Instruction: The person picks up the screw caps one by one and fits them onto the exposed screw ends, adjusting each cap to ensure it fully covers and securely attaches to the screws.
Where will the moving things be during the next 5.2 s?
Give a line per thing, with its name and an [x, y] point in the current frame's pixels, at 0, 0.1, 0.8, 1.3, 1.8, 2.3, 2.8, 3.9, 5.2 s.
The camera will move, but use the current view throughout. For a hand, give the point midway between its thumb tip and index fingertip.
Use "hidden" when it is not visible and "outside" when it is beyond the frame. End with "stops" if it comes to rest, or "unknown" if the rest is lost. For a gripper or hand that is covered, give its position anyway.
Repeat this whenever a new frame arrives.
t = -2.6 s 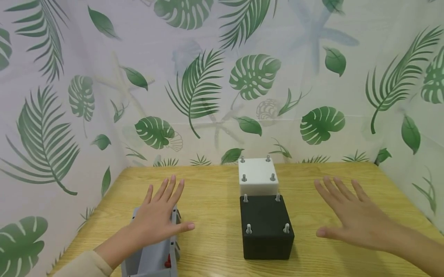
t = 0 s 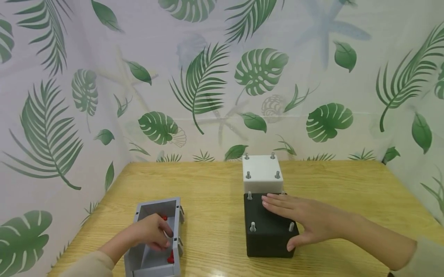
red screw cap: [172, 254] [172, 254] hidden hidden hidden hidden hidden hidden [179, 224]
left hand: [182, 234] [182, 237] [183, 241] [184, 241] [182, 242] [181, 238] [182, 233] [179, 227] [191, 215]

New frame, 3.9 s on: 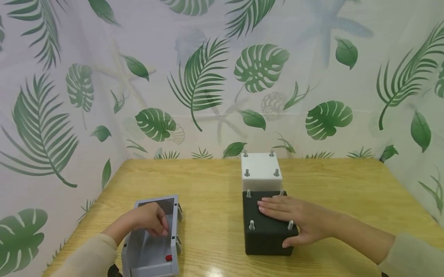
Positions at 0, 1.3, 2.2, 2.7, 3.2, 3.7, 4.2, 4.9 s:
red screw cap: hidden [177, 223] [205, 214] [219, 210] [237, 199] [252, 189] [273, 184] [279, 187]
left hand: [177, 225] [190, 214] [215, 205] [227, 201] [243, 191] [257, 182] [276, 178] [282, 180]

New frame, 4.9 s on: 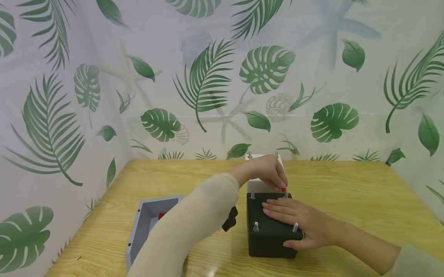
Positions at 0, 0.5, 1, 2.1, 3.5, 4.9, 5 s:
left hand: [287, 182] [290, 188] [288, 188] [255, 175] [207, 203] [181, 227] [182, 230]

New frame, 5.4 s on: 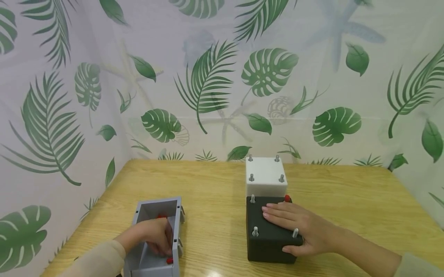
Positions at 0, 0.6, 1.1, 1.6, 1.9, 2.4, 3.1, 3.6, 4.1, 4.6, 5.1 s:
red screw cap: [170, 261] [171, 261] [170, 261] hidden hidden hidden [166, 253] [169, 235] [179, 222] [197, 222] [219, 219]
left hand: [181, 241] [180, 247] [180, 249] [180, 243] [181, 243] [181, 245] [178, 243] [183, 225] [191, 214] [209, 214] [228, 209]

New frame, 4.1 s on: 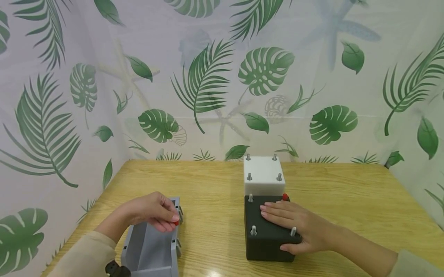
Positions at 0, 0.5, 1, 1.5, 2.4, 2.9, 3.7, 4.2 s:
red screw cap: [177, 222] [195, 222] [217, 219] [235, 220] [267, 224] [286, 224] [291, 229] [295, 231]
left hand: [189, 214] [206, 213] [226, 209] [242, 210] [271, 213] [289, 214] [297, 218] [297, 220]

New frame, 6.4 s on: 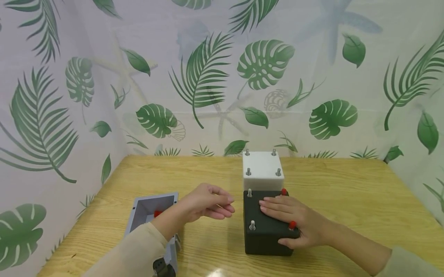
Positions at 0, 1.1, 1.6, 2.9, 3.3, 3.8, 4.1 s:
left hand: [239, 195] [194, 193] [183, 196] [186, 214] [183, 223] [184, 222] [186, 218]

